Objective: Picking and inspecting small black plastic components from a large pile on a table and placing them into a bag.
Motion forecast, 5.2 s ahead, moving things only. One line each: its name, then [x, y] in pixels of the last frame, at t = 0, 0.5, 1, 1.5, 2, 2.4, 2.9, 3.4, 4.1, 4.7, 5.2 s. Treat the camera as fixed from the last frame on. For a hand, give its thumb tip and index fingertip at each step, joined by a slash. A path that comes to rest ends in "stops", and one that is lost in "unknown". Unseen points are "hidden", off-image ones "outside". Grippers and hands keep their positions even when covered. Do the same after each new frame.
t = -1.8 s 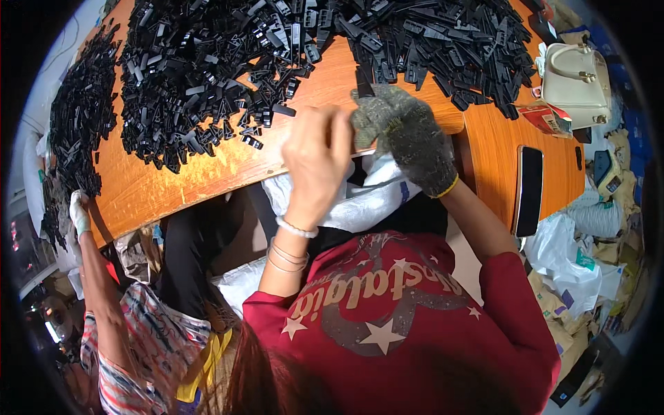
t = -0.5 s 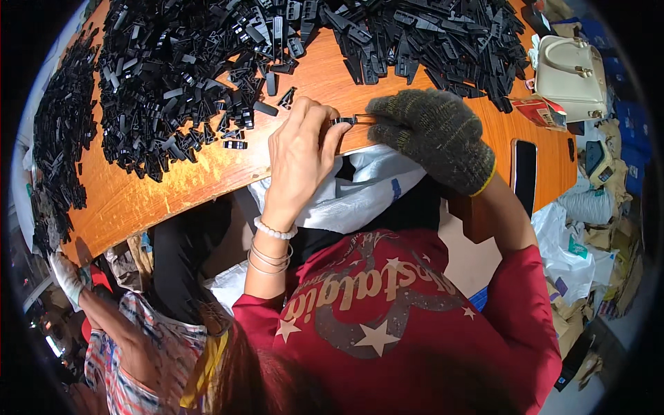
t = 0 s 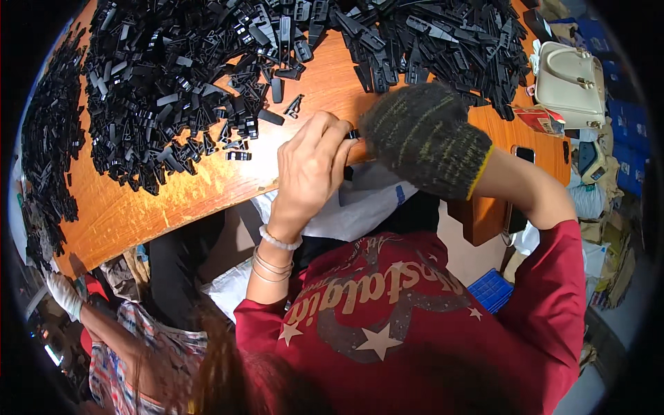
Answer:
long black slotted plastic piece: [371, 139] [369, 151] [366, 164] [377, 181] hidden hidden hidden hidden hidden hidden hidden
small black plastic clip: [353, 134] [350, 133] [327, 165] [357, 185] hidden hidden hidden hidden hidden hidden hidden
long black slotted plastic piece: hidden hidden hidden hidden hidden hidden [371, 122] [364, 127] [363, 138] [362, 149] [375, 160]
small black plastic clip: [294, 106] [294, 106] [294, 106] [294, 106] [294, 106] [294, 106] [320, 116] [344, 127] [332, 129] [326, 153] [347, 164]
left hand: [347, 142]/[343, 133] [342, 139]/[340, 127] [314, 164]/[329, 150] [350, 164]/[338, 174] [283, 51]/[261, 48] [339, 131]/[339, 123] [314, 132]/[316, 115] [336, 123]/[332, 120] [331, 136]/[329, 127] [317, 160]/[320, 146] [334, 160]/[342, 169]
right hand: [378, 161]/[369, 148] [370, 145]/[365, 132] [377, 182]/[368, 145] [381, 200]/[372, 169] [374, 197]/[362, 183] [358, 139]/[353, 107] [367, 135]/[371, 110] [367, 143]/[365, 115] [347, 145]/[355, 136] [375, 166]/[371, 135] [395, 181]/[381, 144]

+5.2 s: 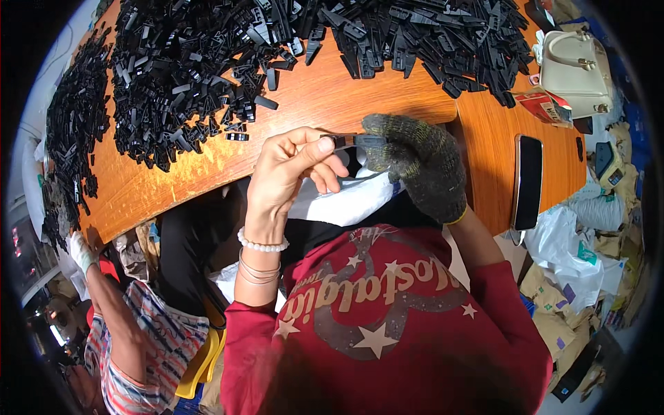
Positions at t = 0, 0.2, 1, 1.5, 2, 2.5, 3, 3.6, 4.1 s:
long black slotted plastic piece: [364, 141] [367, 141] [363, 164] hidden hidden hidden hidden hidden hidden
small black plastic clip: [334, 142] [335, 146] [350, 163] hidden hidden hidden hidden hidden hidden
long black slotted plastic piece: hidden hidden hidden hidden [363, 132] [360, 119] [351, 127] [346, 128] [368, 143]
small black plastic clip: [272, 79] [272, 79] [272, 79] [272, 79] [303, 101] [333, 124] [333, 127] [329, 126] [339, 144]
left hand: [323, 139]/[333, 149] [329, 145]/[334, 153] [364, 71]/[336, 72] [327, 113]/[323, 117] [277, 76]/[265, 78] [328, 134]/[325, 123] [330, 135]/[329, 126] [330, 137]/[328, 123] [321, 138]/[332, 153]
right hand: [387, 165]/[370, 125] [389, 165]/[371, 124] [386, 183]/[369, 176] [379, 156]/[371, 127] [367, 129]/[358, 103] [373, 138]/[368, 116] [354, 139]/[353, 121] [352, 145]/[348, 120] [380, 158]/[359, 126]

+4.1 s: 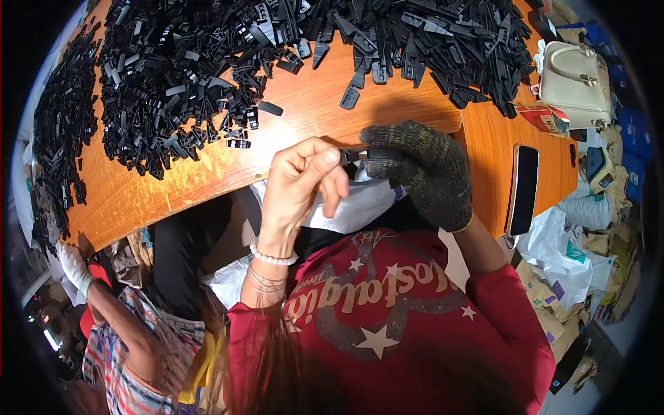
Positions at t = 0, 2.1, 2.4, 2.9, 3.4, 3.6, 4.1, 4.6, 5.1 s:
long black slotted plastic piece: [352, 91] [360, 115] [354, 122] [346, 126] [347, 124] [348, 123] [348, 122] [345, 126] [344, 124]
small black plastic clip: [271, 108] [326, 125] [324, 126] [326, 126] [327, 126] [327, 126] [328, 126] [321, 127] [313, 129]
left hand: [329, 149]/[338, 164] [322, 132]/[315, 128] [323, 132]/[320, 123] [327, 136]/[324, 124] [327, 148]/[329, 124] [328, 147]/[330, 121] [330, 133]/[327, 122] [331, 140]/[329, 124] [323, 138]/[318, 123]
right hand: [386, 169]/[367, 137] [365, 132]/[362, 106] [364, 138]/[358, 112] [370, 139]/[357, 117] [325, 138]/[322, 123] [350, 138]/[350, 124] [347, 140]/[361, 115] [361, 137]/[357, 117] [348, 139]/[350, 116]

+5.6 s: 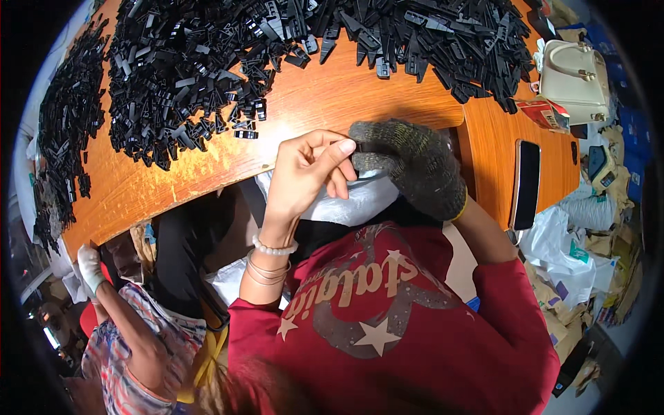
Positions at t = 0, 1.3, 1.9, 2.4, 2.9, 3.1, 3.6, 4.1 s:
long black slotted plastic piece: hidden [361, 105] [371, 100] [365, 120] [367, 126] [368, 129] [371, 136] [379, 153]
small black plastic clip: [296, 60] hidden [335, 105] [346, 120] [342, 128] [340, 132] [335, 142] [360, 153]
left hand: [351, 141]/[353, 148] [318, 88]/[311, 87] [335, 115]/[328, 109] [343, 128]/[345, 118] [344, 140]/[341, 126] [341, 135]/[340, 124] [316, 133]/[341, 130] [346, 146]/[355, 152]
right hand: [378, 166]/[362, 134] [364, 128]/[358, 110] [376, 112]/[370, 93] [379, 131]/[373, 114] [365, 138]/[356, 124] [364, 146]/[355, 132] [378, 150]/[369, 120] [393, 168]/[380, 136]

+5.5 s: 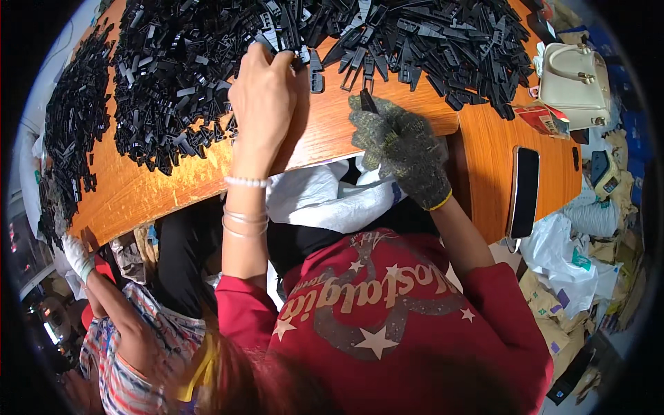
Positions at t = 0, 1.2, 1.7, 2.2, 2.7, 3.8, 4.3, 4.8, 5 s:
long black slotted plastic piece: [367, 99] [346, 133] [345, 131] [345, 129] [365, 159] hidden hidden hidden hidden
small black plastic clip: hidden [332, 134] [326, 132] [321, 130] [345, 160] hidden hidden hidden hidden
long black slotted plastic piece: [369, 64] [369, 64] [369, 64] [369, 64] [369, 64] [372, 144] [368, 137] [381, 125] [380, 128]
small black plastic clip: hidden hidden hidden hidden hidden hidden [301, 88] [354, 130] [355, 130]
left hand: [283, 69]/[283, 58] [329, 141]/[326, 132] [325, 145]/[326, 136] [326, 137]/[319, 131] [342, 156]/[347, 162] [321, 111]/[314, 121] [301, 97]/[295, 90] [346, 134]/[343, 125] [349, 133]/[345, 125]
right hand: [362, 141]/[352, 114] [349, 148]/[349, 129] [341, 151]/[334, 130] [348, 140]/[358, 126] [367, 174]/[352, 146] [383, 145]/[364, 110] [376, 150]/[360, 117] [383, 140]/[386, 116] [381, 143]/[381, 119]

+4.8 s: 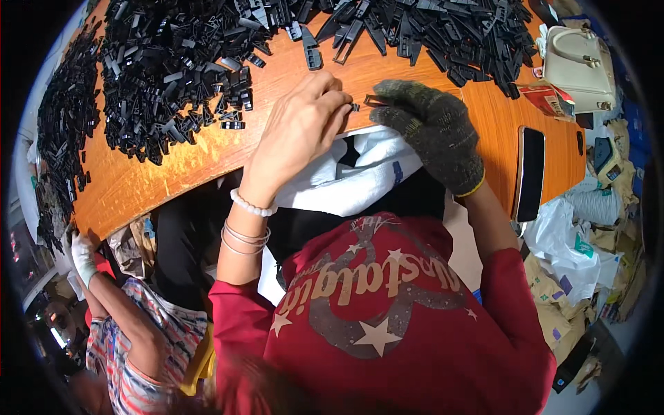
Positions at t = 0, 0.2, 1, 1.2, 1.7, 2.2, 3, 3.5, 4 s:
long black slotted plastic piece: [381, 102] [380, 105] [371, 105] [368, 105] [361, 105] [373, 133] hidden hidden hidden
small black plastic clip: [353, 107] [354, 107] [353, 115] [350, 113] [343, 107] [352, 141] hidden hidden hidden
long black slotted plastic piece: [311, 51] [311, 51] [311, 51] [311, 51] [311, 51] [311, 51] [370, 87] [373, 94] [357, 107]
small black plastic clip: [256, 60] [256, 60] [256, 60] [256, 60] [256, 60] [256, 60] [256, 60] [318, 97] [335, 107]
left hand: [344, 111]/[341, 102] [347, 110]/[343, 103] [349, 128]/[347, 110] [353, 128]/[345, 114] [336, 115]/[336, 103] [347, 125]/[347, 131] [348, 116]/[343, 114] [309, 104]/[312, 90] [337, 118]/[335, 107]
right hand: [383, 117]/[386, 92] [382, 120]/[381, 95] [333, 106]/[328, 87] [308, 110]/[305, 91] [378, 123]/[368, 94] [381, 153]/[360, 115] [363, 113]/[353, 96] [374, 111]/[368, 88] [366, 119]/[362, 100]

